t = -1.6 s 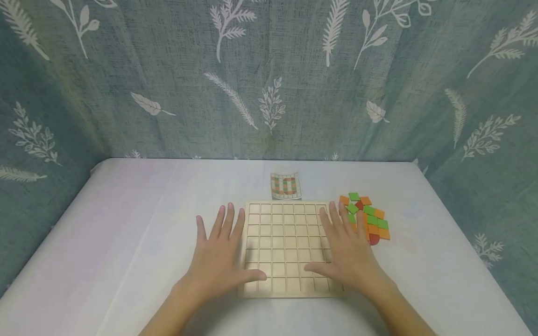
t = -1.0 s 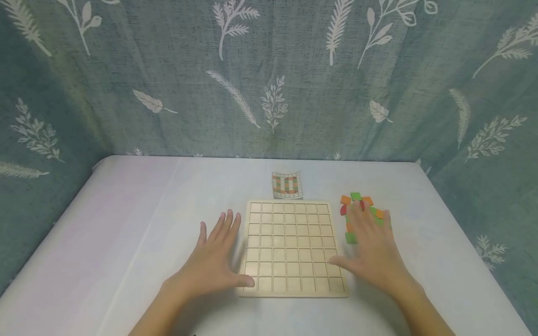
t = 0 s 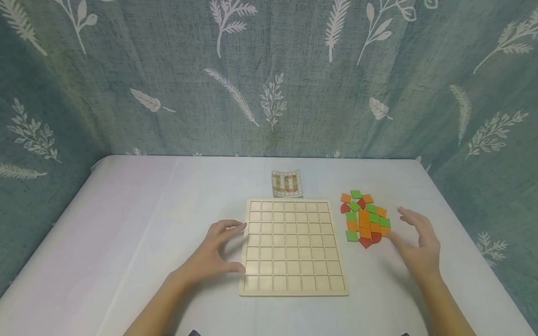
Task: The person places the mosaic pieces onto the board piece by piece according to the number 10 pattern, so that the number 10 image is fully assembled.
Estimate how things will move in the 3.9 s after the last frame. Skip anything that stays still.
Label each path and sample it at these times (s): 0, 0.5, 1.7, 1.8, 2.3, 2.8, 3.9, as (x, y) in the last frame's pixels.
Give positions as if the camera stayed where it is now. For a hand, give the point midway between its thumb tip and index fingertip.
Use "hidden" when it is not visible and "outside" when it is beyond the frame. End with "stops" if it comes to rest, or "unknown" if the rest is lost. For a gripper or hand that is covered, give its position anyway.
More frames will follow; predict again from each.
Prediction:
orange square tile: (386, 231) (386, 231) (385, 236) (385, 238) (385, 240) (379, 232) (320, 211)
right hand: (385, 218) (392, 221) (378, 235) (377, 237) (378, 240) (370, 233) (313, 211)

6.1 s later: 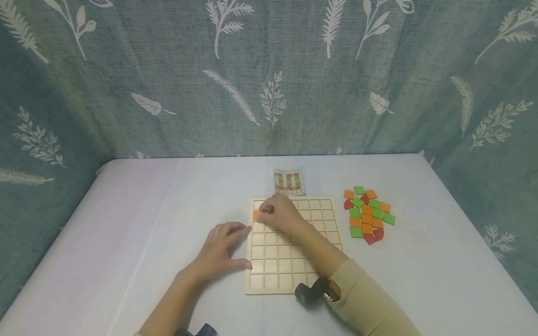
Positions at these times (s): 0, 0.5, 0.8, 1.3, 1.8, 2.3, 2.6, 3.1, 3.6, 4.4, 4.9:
green square tile: (356, 232) (356, 232) (356, 232) (356, 232) (356, 232) (356, 232) (356, 232) (356, 234) (355, 232) (353, 232) (347, 227)
right hand: (252, 214) (267, 210) (277, 210) (296, 214) (330, 221) (347, 232) (348, 234) (348, 235) (349, 234) (348, 234) (343, 229)

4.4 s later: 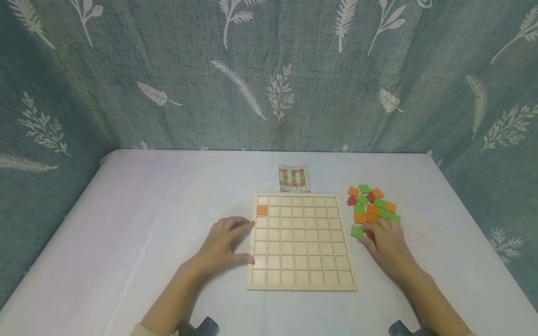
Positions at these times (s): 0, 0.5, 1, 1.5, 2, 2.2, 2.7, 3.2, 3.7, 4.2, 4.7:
green square tile: (357, 231) (352, 225) (329, 225) (308, 223) (291, 221) (283, 217) (275, 212) stops
right hand: (353, 233) (348, 228) (324, 226) (304, 223) (287, 221) (279, 216) (270, 211) (269, 209) (273, 207) (283, 207) (302, 207)

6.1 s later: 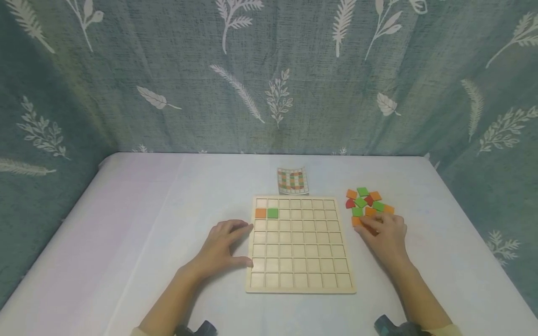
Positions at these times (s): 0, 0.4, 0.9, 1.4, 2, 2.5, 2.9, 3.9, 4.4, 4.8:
orange square tile: (357, 222) (353, 224) (353, 224) (344, 224) (320, 225) (296, 226) (278, 228) (272, 224) stops
right hand: (350, 223) (347, 224) (346, 226) (337, 225) (314, 226) (290, 227) (272, 227) (264, 224) (271, 221) (284, 218)

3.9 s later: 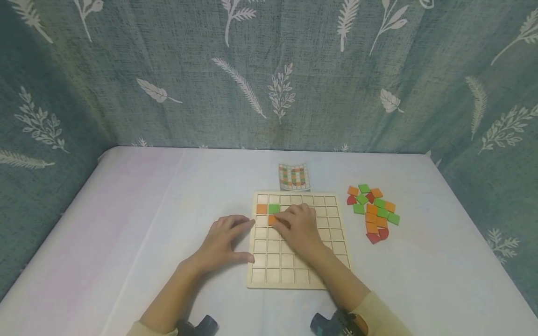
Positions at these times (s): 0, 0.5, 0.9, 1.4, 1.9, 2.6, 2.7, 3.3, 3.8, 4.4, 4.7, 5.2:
green square tile: (359, 209) (359, 209) (359, 209) (359, 209) (359, 209) (357, 210) (355, 211) (353, 211) (341, 214) (314, 217) (297, 221) (278, 231)
right hand: (265, 220) (272, 217) (286, 214) (311, 211) (341, 207) (350, 210) (350, 211) (347, 211) (334, 214) (306, 217) (290, 222) (272, 230)

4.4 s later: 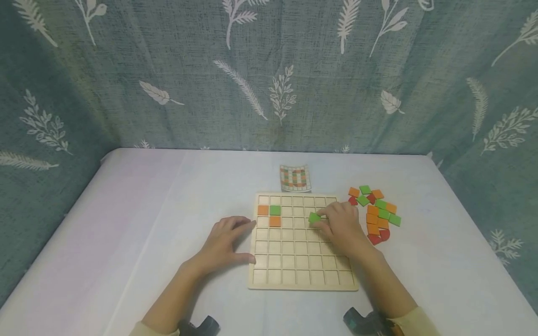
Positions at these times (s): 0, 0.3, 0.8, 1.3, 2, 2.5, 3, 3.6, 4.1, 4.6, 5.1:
green square tile: (315, 218) (298, 222) (279, 232) stops
orange square tile: (373, 229) (373, 229) (373, 229) (373, 229) (373, 229) (373, 229) (373, 229) (373, 228) (372, 227) (369, 228) (362, 227)
right hand: (307, 218) (291, 223) (273, 231) (269, 234) (269, 233) (283, 225) (309, 221) (342, 218) (365, 226) (362, 227) (357, 227)

